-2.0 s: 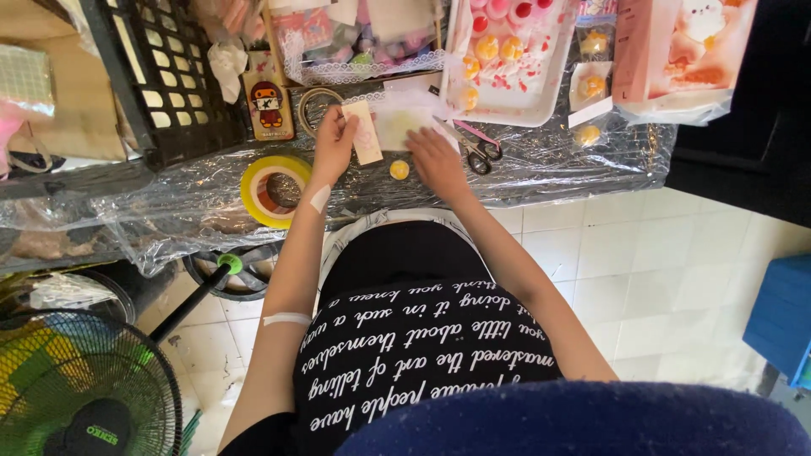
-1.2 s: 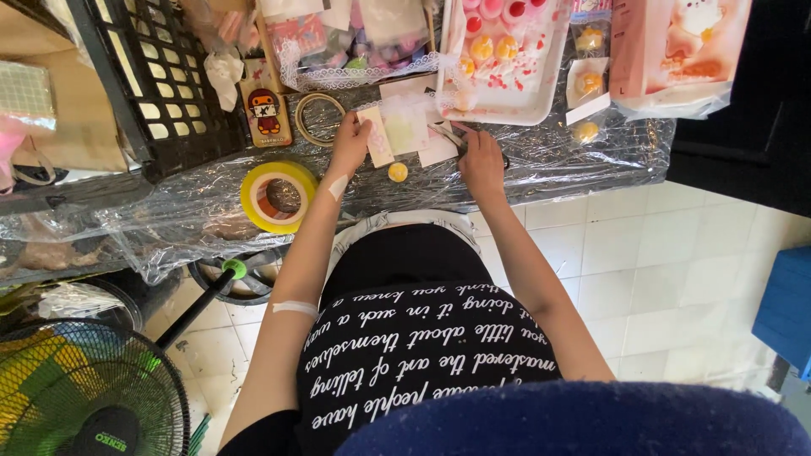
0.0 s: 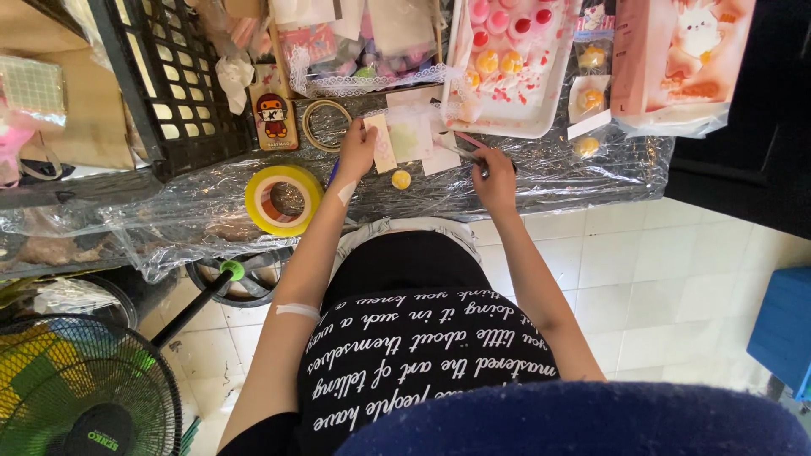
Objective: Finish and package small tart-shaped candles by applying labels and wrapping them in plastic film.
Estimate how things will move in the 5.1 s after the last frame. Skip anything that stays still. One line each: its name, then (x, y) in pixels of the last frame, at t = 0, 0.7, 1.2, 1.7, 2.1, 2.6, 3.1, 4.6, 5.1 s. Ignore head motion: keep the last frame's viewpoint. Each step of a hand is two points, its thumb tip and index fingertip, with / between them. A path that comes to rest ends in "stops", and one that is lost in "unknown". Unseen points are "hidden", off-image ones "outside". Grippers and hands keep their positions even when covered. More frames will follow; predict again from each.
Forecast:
black-handled scissors: (466, 155) (452, 149) (448, 147) (456, 153) (462, 153) (454, 153) (462, 159) stops
left hand: (375, 128)/(372, 123) (375, 129)/(372, 123) (376, 128)/(371, 120) (376, 128)/(371, 125) (377, 129)/(374, 124) (378, 131)/(374, 128) (380, 132)/(375, 129) (374, 135)/(370, 130) (365, 127)/(356, 115)
right hand: (475, 167)/(476, 155) (450, 153)/(455, 139) (448, 154)/(450, 141) (454, 154)/(456, 146) (468, 152)/(466, 143) (447, 159)/(449, 146) (417, 136)/(417, 128) (415, 112)/(416, 108) (421, 141)/(417, 128)

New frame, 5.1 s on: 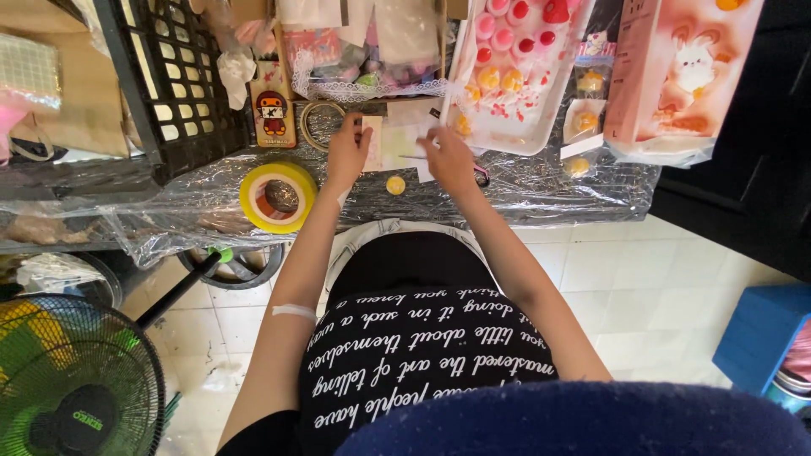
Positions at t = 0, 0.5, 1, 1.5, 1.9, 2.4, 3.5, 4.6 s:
yellow tart-shaped candle: (395, 185) (396, 181) (405, 180) (418, 173) (415, 175) (448, 156) (436, 146) (414, 152)
cream paper label: (373, 143) (372, 152) (371, 144) (380, 143) (387, 143) (396, 142) stops
small clear plastic bag: hidden hidden (400, 141) (400, 141) (400, 146) (363, 136) (395, 149) (394, 148)
left hand: (370, 130)/(362, 118) (371, 139)/(364, 117) (364, 131)/(359, 105) (378, 144)/(371, 120) (392, 139)/(385, 130) (356, 132)/(360, 131) (372, 127)/(382, 123) (394, 170)/(389, 162)
right hand: (426, 148)/(423, 135) (397, 194)/(396, 170) (401, 194)/(407, 168) (412, 187)/(423, 163) (409, 189)/(420, 163) (435, 164)/(450, 148) (428, 152)/(427, 146) (419, 174)/(403, 137)

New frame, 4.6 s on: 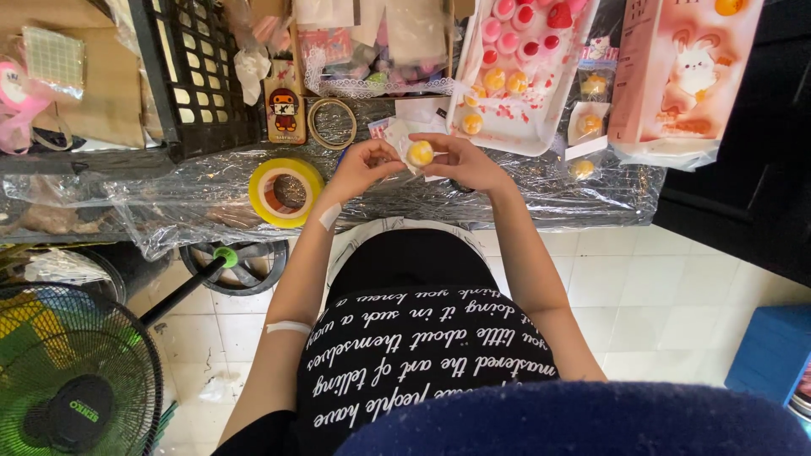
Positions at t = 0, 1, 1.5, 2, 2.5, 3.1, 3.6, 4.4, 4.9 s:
yellow tart-shaped candle: (421, 152) (416, 155) (419, 157) (419, 154) (399, 170) (435, 165) (433, 170) (428, 172) (402, 155)
small clear plastic bag: (400, 147) (405, 168) (405, 166) (406, 170) (389, 173) (385, 172) (393, 169) hidden hidden
left hand: (400, 169)/(396, 162) (401, 187)/(406, 152) (406, 185)/(410, 142) (404, 167)/(405, 136) (398, 184)/(395, 159) (374, 154)/(369, 146) (383, 145)/(382, 137) (429, 188)/(431, 157) (410, 169)/(403, 140)
right hand: (425, 173)/(410, 136) (428, 163)/(413, 140) (434, 156)/(420, 143) (432, 148)/(420, 144) (406, 160)/(399, 159) (434, 175)/(443, 153) (435, 177)/(439, 160) (427, 184)/(437, 161) (438, 163)/(439, 157)

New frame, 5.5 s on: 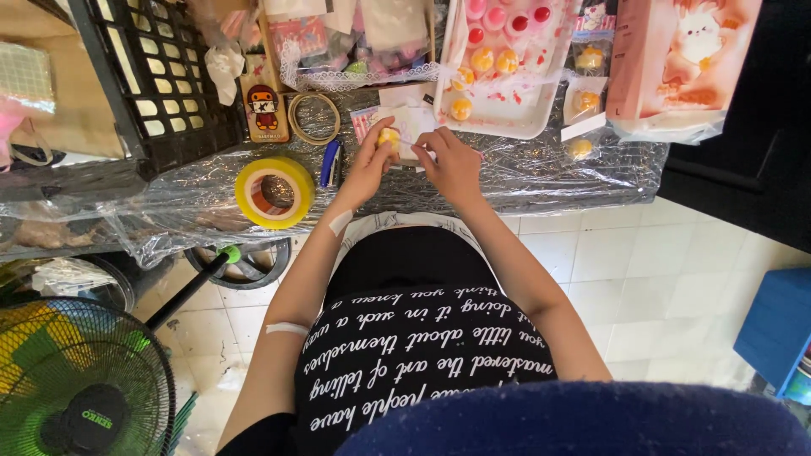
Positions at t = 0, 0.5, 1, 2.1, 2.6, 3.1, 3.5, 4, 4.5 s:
yellow tart-shaped candle: (389, 138) (382, 145) (385, 148) (383, 151) (381, 152) (379, 153) (382, 153) (378, 144) (362, 142)
left hand: (390, 147)/(393, 122) (388, 151)/(389, 132) (391, 152)/(392, 133) (388, 152)/(392, 137) (385, 152)/(389, 143) (388, 158)/(390, 141) (388, 161)/(386, 140) (378, 156)/(374, 132) (372, 154)/(354, 126)
right hand: (415, 148)/(422, 143) (405, 147)/(407, 136) (404, 151)/(395, 139) (406, 152)/(398, 142) (395, 152)/(398, 142) (397, 152)/(398, 143) (400, 158)/(402, 152) (424, 148)/(421, 134) (434, 148)/(427, 136)

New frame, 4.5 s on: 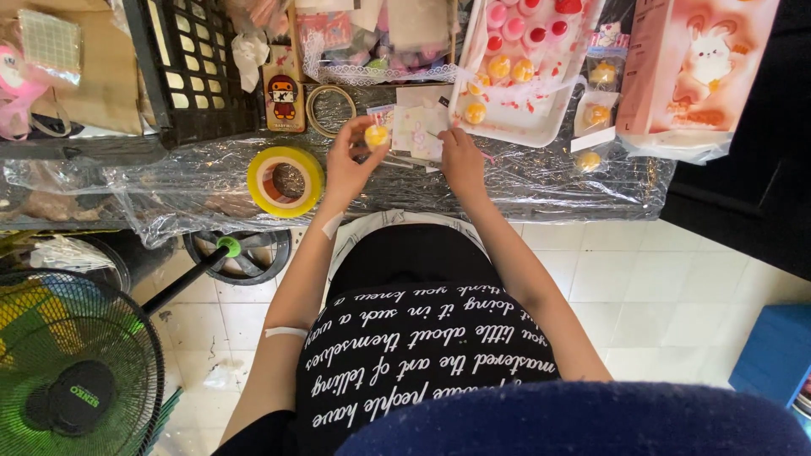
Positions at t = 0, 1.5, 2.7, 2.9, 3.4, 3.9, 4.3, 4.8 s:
yellow tart-shaped candle: (376, 136) (436, 155) (440, 146) (451, 134) (423, 162) stops
pink-handled craft tool: (442, 138) (477, 153) (477, 153) hidden hidden hidden hidden hidden
small clear plastic bag: hidden hidden (410, 145) (403, 168) (408, 182) (406, 180) (402, 182) (410, 180)
left hand: (385, 148)/(370, 119) (383, 143)/(380, 135) (389, 155)/(388, 154) (397, 161)/(398, 152) (405, 176)/(400, 166) (404, 177)/(399, 165) (405, 176)/(402, 167) (405, 170)/(405, 158)
right hand: (446, 148)/(440, 135) (428, 168)/(439, 146) (434, 163)/(441, 136) (445, 153)/(454, 124) (434, 178)/(414, 157) (434, 171)/(414, 153) (436, 180)/(411, 156) (433, 171)/(411, 150)

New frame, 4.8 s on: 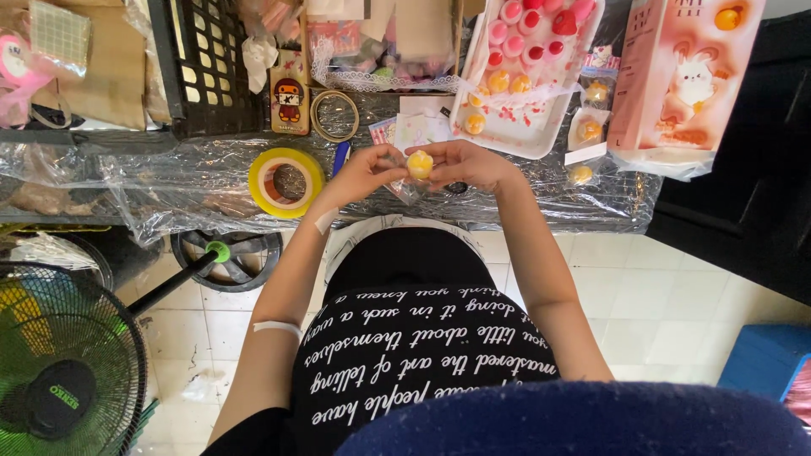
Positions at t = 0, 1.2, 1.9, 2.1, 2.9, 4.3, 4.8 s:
yellow tart-shaped candle: (419, 163) (416, 167) (417, 164) (416, 165) (417, 175) (408, 186) (408, 188)
left hand: (403, 175)/(404, 164) (415, 188)/(408, 149) (419, 189)/(412, 151) (417, 185)/(409, 146) (419, 194)/(413, 155) (410, 205)/(401, 139) (404, 208)/(418, 141)
right hand: (432, 177)/(410, 156) (431, 182)/(422, 155) (429, 177)/(429, 153) (427, 178)/(420, 151) (430, 178)/(423, 165) (425, 193)/(412, 170) (417, 209)/(408, 176)

